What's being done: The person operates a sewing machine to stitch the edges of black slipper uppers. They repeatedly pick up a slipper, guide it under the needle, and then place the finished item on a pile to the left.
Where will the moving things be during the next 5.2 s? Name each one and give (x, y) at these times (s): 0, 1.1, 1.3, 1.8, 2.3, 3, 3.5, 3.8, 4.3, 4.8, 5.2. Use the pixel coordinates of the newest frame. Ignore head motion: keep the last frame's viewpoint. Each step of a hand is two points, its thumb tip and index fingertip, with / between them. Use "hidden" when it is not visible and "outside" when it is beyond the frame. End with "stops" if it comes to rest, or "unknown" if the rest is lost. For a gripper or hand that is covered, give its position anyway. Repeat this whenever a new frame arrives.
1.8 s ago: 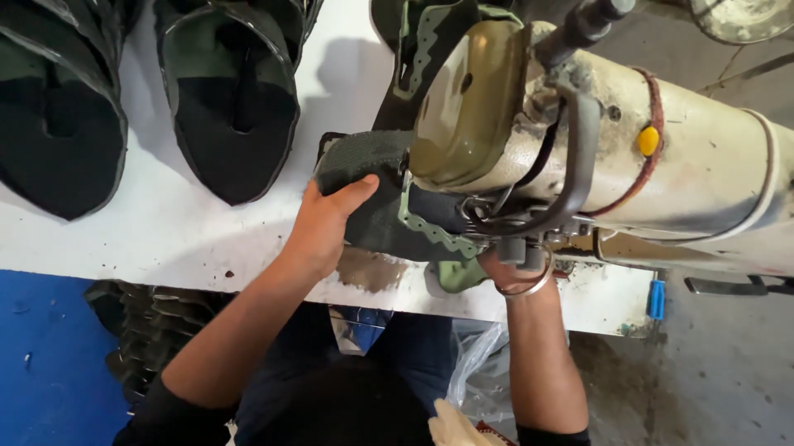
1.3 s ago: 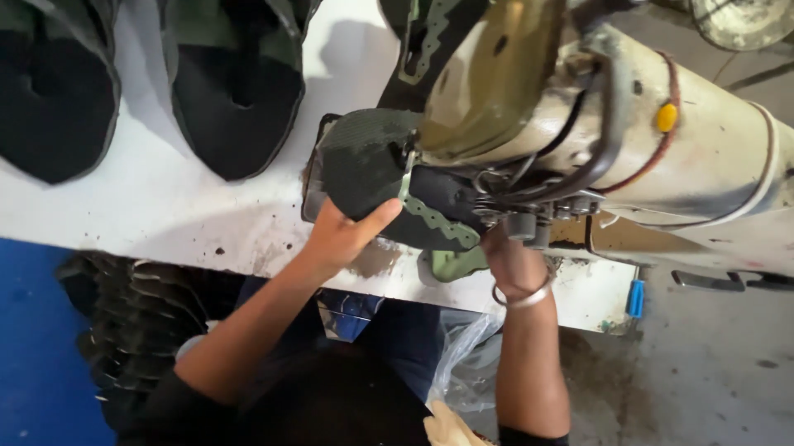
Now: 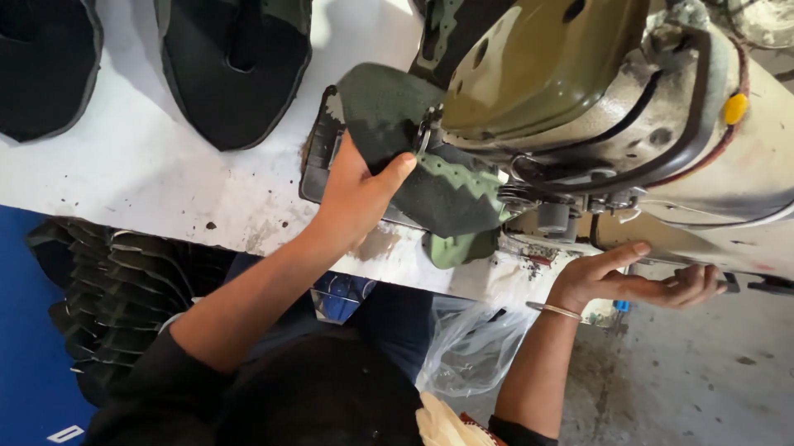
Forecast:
dark green shoe upper with tongue: (416, 155) (430, 145) (420, 143) (417, 44) (404, 44) stops
dark green shoe upper: hidden hidden hidden hidden hidden (192, 77) (313, 254) (311, 252) (322, 265) stops
black and green shoe tongue: hidden hidden hidden hidden (469, 178) (511, 248) (466, 287) (465, 298) (382, 285) (372, 285) (369, 283)
left hand: (408, 159)/(397, 126) (411, 120)/(417, 121) (407, 117)/(421, 121) (409, 49)/(362, 10) (344, 169)/(340, 160) (182, 168)/(167, 131) (238, 237)/(252, 223) (238, 245)/(255, 226) (274, 276)/(296, 246) (282, 281)/(303, 261) (287, 282)/(304, 263)
right hand: (650, 244)/(699, 264) outside outside outside (450, 194)/(497, 165) (553, 265)/(559, 249) (494, 289)/(500, 278) (493, 305)/(493, 284) (399, 293)/(390, 275) (394, 293)/(395, 254) (387, 284)/(376, 263)

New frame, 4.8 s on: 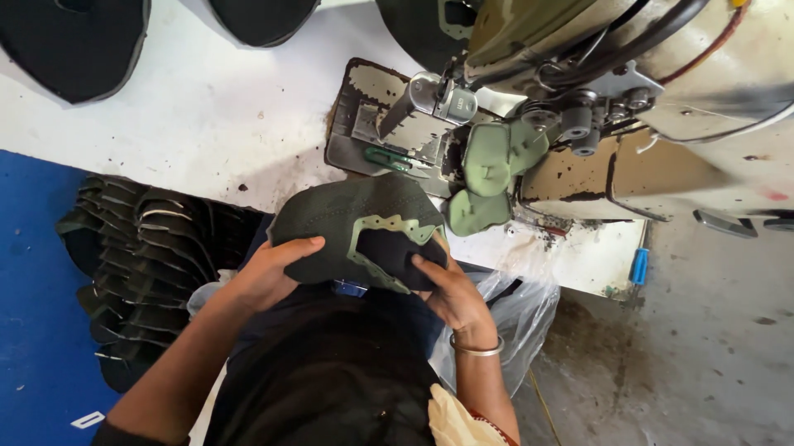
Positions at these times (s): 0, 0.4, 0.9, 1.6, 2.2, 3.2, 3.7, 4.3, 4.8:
dark green shoe upper: (355, 233) (353, 235) (357, 236) (359, 237) (422, 218) (437, 120) (440, 112) (449, 108) (456, 97)
black and green shoe tongue: (397, 255) (395, 251) (398, 252) (390, 259) (449, 251) (472, 155) (472, 138) (475, 131) (484, 116)
left hand: (316, 243)/(334, 229) (321, 245)/(335, 231) (331, 253)/(341, 229) (329, 253)/(330, 231) (382, 225)/(383, 204) (424, 156)/(422, 137) (421, 146)/(421, 141) (429, 130)/(422, 108) (434, 121)/(426, 92)
right hand: (419, 261)/(419, 228) (414, 251)/(402, 234) (410, 251)/(398, 231) (431, 248)/(404, 251) (492, 249)/(479, 231) (523, 173)/(515, 167) (633, 230)/(646, 233) (686, 223)/(691, 223) (650, 224)/(658, 227)

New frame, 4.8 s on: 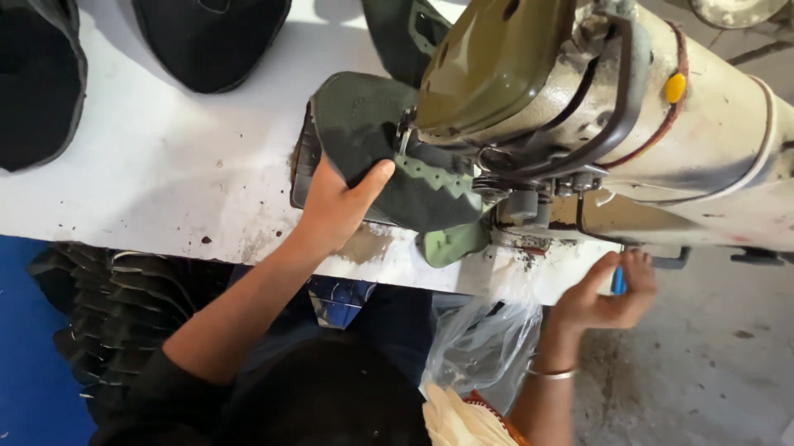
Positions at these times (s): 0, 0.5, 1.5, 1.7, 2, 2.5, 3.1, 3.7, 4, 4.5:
dark green shoe upper: (399, 155) (406, 147) (392, 73) (381, 68) stops
dark green shoe upper: hidden hidden hidden hidden hidden hidden (213, 182) (316, 254) (317, 253) (328, 266)
black and green shoe tongue: hidden hidden hidden hidden hidden (465, 191) (475, 289) (422, 271) (391, 275) (379, 276)
stack of nested shoe uppers: (211, 35) (211, 35) (211, 35) (211, 35) (214, 16) (208, 80) (195, 92) stops
left hand: (387, 166)/(377, 135) (392, 138)/(391, 135) (382, 65)/(354, 56) (297, 37)/(247, 3) (295, 31)/outside (284, 168)/(220, 113) (150, 262)/(135, 238) (257, 267)/(266, 245) (265, 260)/(285, 234) (285, 271)/(316, 256)
right hand: (621, 253)/(629, 255) outside outside outside (504, 253)/(521, 251) (441, 213)/(474, 191) (501, 299)/(491, 264) (428, 271)/(425, 257) (404, 276)/(393, 260) (398, 272)/(386, 257)

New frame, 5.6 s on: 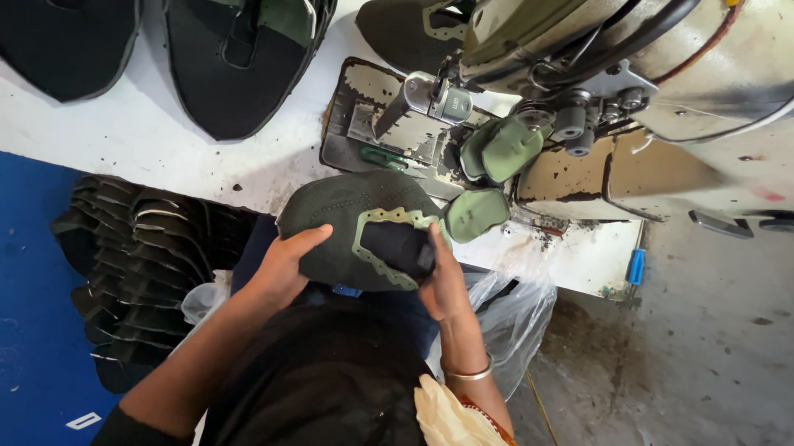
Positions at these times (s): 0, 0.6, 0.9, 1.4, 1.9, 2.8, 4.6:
dark green shoe upper: (360, 229) (413, 199) (440, 121) (444, 102) (444, 99) (451, 100) (451, 15)
black and green shoe tongue: (397, 247) (450, 239) (475, 166) (471, 147) (467, 140) (476, 133) hidden
left hand: (325, 231)/(340, 218) (367, 210)/(382, 199) (401, 129)/(409, 114) (408, 106)/(413, 87) (420, 151)/(419, 134) (428, 140)/(423, 124) (440, 44)/(448, 56)
right hand: (435, 226)/(404, 217) (500, 223)/(467, 210) (534, 163)/(488, 152) (537, 146)/(513, 132) (670, 214)/(688, 215) (694, 223)/(695, 229) unknown

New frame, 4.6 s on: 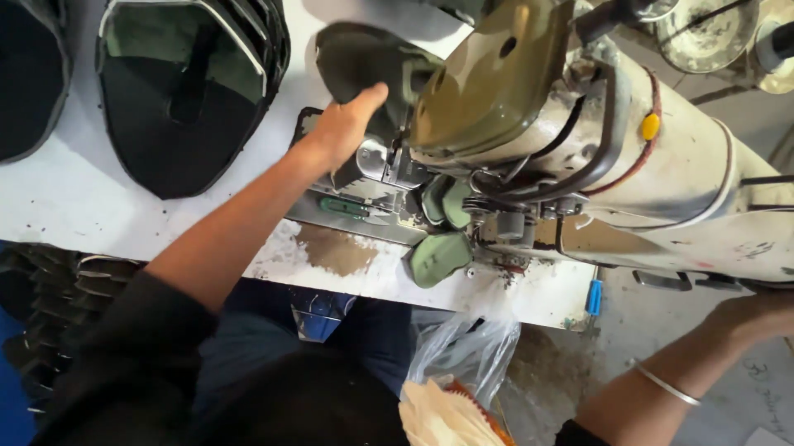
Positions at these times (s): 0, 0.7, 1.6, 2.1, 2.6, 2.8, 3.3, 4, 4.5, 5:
dark green shoe upper: (382, 77) (356, 74) (345, 73) stops
dark green shoe upper: hidden hidden (147, 117) (285, 269) (301, 283) (303, 288) (309, 287) (326, 277) (376, 180) (375, 168)
black and green shoe tongue: (439, 258) (439, 258) (445, 276) (404, 296) (365, 307) (359, 310) (351, 306) (365, 300) (423, 201) (422, 186)
left hand: (380, 92)/(390, 100) (338, 96)/(312, 58) (112, 219)/(106, 183) (221, 272)/(241, 254) (256, 298)/(286, 272) (261, 308)/(295, 280) (274, 301)/(301, 287) (293, 284)/(304, 259) (355, 177)/(358, 147) (355, 175)/(356, 148)

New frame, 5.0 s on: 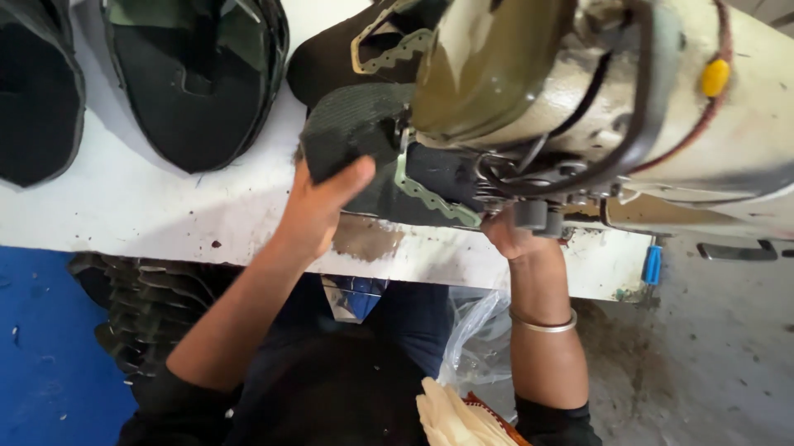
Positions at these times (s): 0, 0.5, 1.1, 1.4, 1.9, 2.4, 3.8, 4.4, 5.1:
dark green shoe upper: (391, 155) (383, 162) (392, 162) (399, 150) (390, 139) (402, 137) (345, 56) stops
dark green shoe upper: hidden hidden hidden hidden hidden hidden hidden (150, 76) (302, 264)
black and green shoe tongue: (443, 173) (430, 168) (439, 168) (443, 149) (441, 143) hidden hidden hidden hidden
black and green shoe tongue: hidden hidden hidden hidden hidden hidden hidden (467, 244) (423, 276)
left hand: (368, 166)/(367, 134) (377, 185)/(375, 167) (384, 181)/(370, 149) (393, 162)/(378, 130) (386, 163)/(370, 138) (382, 119)/(389, 108) (347, 105)/(287, 67) (140, 174)/(135, 138) (230, 271)/(241, 253)
right hand: (527, 155)/(484, 141) (680, 252)/(710, 255) (673, 232)/(702, 248) (674, 230)/(702, 244) (745, 248)/(730, 250) unknown

